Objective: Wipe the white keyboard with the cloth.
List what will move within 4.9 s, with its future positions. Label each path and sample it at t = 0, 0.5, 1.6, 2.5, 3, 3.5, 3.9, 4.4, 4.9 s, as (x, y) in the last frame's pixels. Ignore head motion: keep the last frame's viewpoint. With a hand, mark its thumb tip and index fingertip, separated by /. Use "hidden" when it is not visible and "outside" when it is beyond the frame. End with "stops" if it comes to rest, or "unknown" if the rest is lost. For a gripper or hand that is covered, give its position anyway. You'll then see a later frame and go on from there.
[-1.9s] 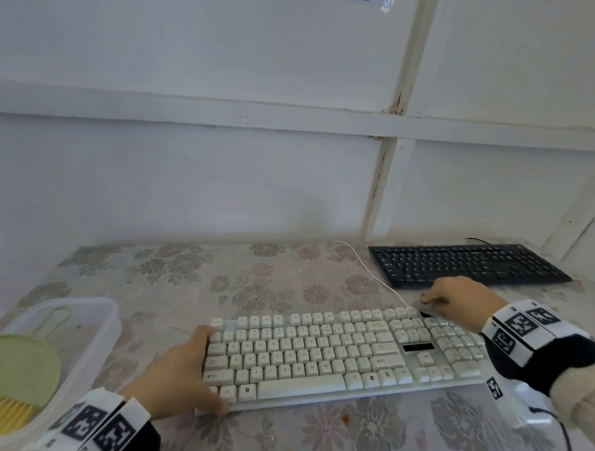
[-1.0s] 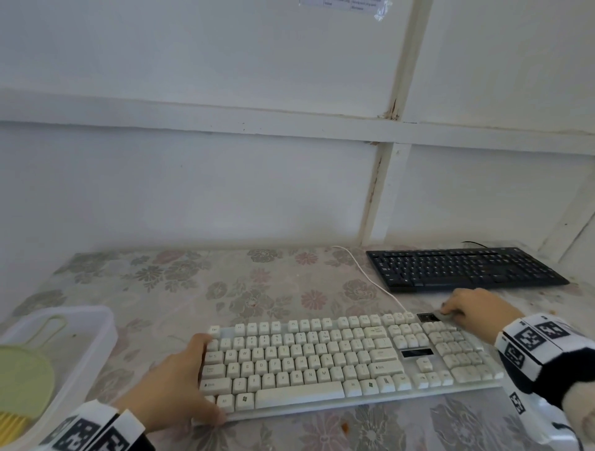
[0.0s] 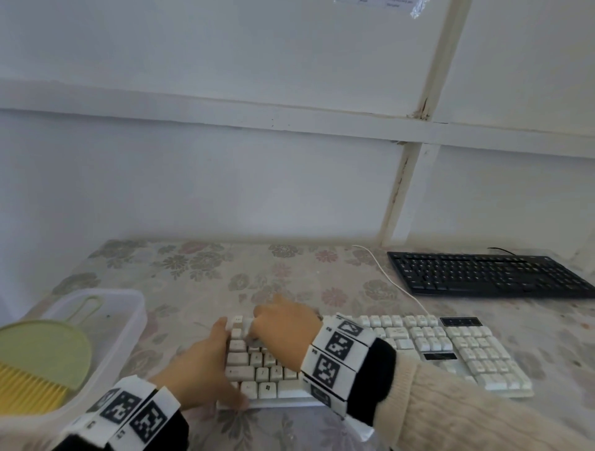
small grey cloth: (252, 336) (240, 331) (370, 337) (378, 338) (412, 331) (428, 324) (447, 329) (463, 332) (455, 330)
left hand: (249, 397)/(236, 314) (247, 405)/(232, 314) (248, 404)/(250, 324) (247, 406)/(249, 328) (248, 406)/(249, 326) (248, 408)/(249, 325) stops
right hand: (259, 331)/(258, 329) (246, 322)/(243, 332) (366, 330)/(373, 341) (369, 328)/(375, 336) (410, 325)/(412, 335) (419, 317)/(427, 329) (439, 324)/(439, 332) (455, 329)/(454, 333) (447, 324)/(445, 331)

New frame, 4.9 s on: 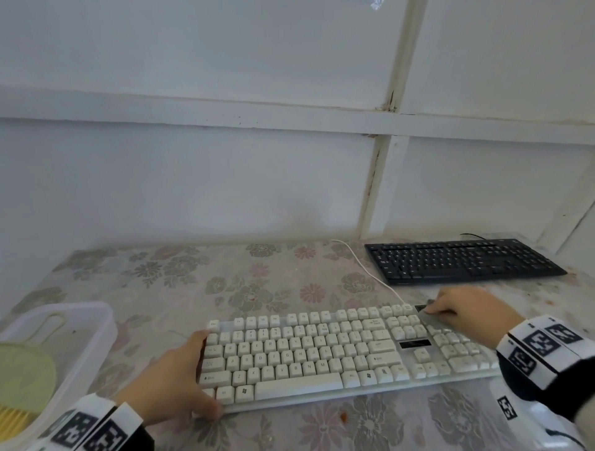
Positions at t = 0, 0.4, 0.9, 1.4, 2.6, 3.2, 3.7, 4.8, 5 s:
small grey cloth: (429, 317) (443, 302) (213, 343) (281, 346) (273, 346) (339, 346) (310, 346) (424, 328) (395, 333)
right hand: (421, 311)/(420, 318) (436, 298)/(430, 298) (221, 332)/(234, 339) (287, 334)/(285, 333) (287, 332)/(294, 343) (344, 339)/(356, 352) (317, 337)/(317, 345) (408, 318)/(429, 332) (396, 320)/(397, 334)

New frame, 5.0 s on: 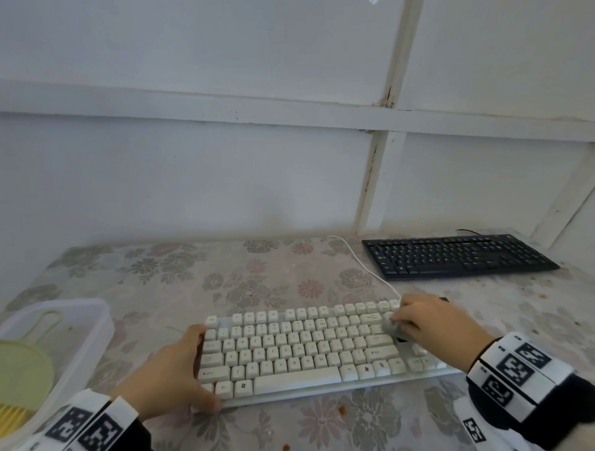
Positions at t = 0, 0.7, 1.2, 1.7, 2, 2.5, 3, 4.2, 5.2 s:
small grey cloth: (392, 327) (443, 323) (432, 324) (430, 310) (247, 352) (258, 360) (232, 361) (301, 353) (404, 345)
right hand: (393, 314)/(394, 328) (443, 315)/(445, 329) (428, 316)/(431, 330) (421, 303)/(429, 316) (237, 350)/(258, 352) (273, 343)/(272, 354) (241, 347)/(245, 346) (308, 340)/(300, 347) (402, 332)/(416, 350)

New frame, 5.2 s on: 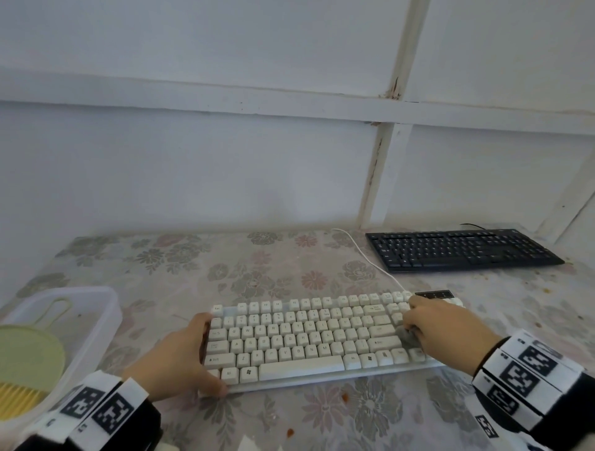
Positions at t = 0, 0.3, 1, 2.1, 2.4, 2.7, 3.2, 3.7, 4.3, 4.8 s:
small grey cloth: (407, 336) (422, 329) (435, 321) (438, 327) (467, 321) (466, 318) (473, 323) (235, 350) (270, 359) (215, 363)
right hand: (405, 323)/(419, 340) (416, 315)/(426, 324) (439, 313)/(449, 327) (430, 322)/(436, 334) (457, 318)/(457, 324) (458, 313)/(465, 321) (462, 318)/(469, 328) (225, 341)/(231, 343) (289, 342)/(269, 343) (227, 358)/(219, 350)

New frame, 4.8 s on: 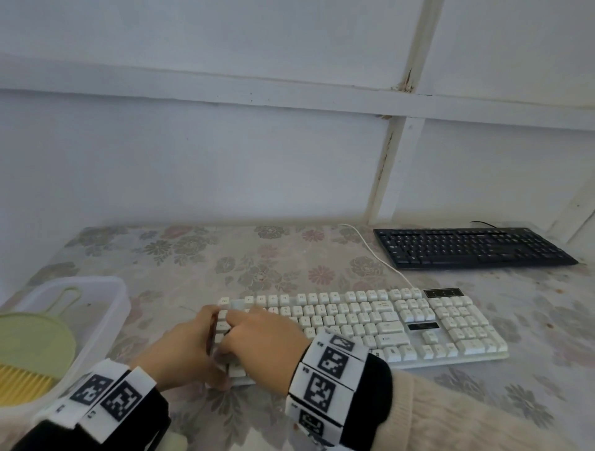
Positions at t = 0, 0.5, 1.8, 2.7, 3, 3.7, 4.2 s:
small grey cloth: (223, 355) (304, 342) (376, 349) (421, 340) (422, 337) (447, 335) (450, 336)
right hand: (235, 350)/(226, 343) (299, 329)/(317, 338) (366, 335)/(375, 345) (423, 335)/(404, 334) (432, 324)/(423, 330) (471, 339)/(453, 343) (446, 334)/(439, 336)

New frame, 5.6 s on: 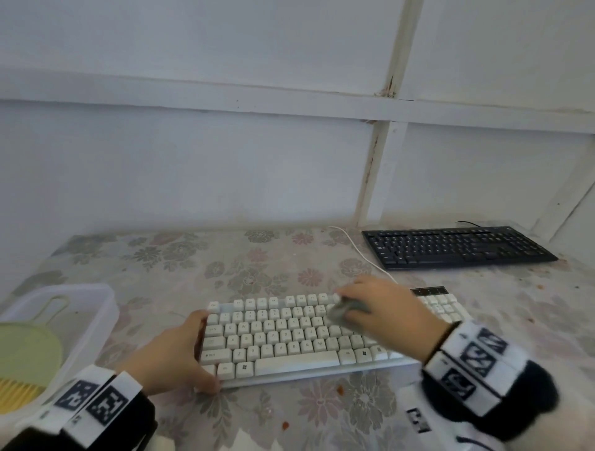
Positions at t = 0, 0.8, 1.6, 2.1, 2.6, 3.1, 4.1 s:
small grey cloth: (345, 312) (231, 350) (231, 341) (205, 367) (251, 350) (286, 365) (350, 358)
right hand: (328, 312)/(334, 312) (224, 338)/(232, 332) (230, 324)/(231, 331) (214, 361)/(208, 352) (258, 330)/(251, 334) (287, 356)/(276, 361) (351, 366)/(338, 369)

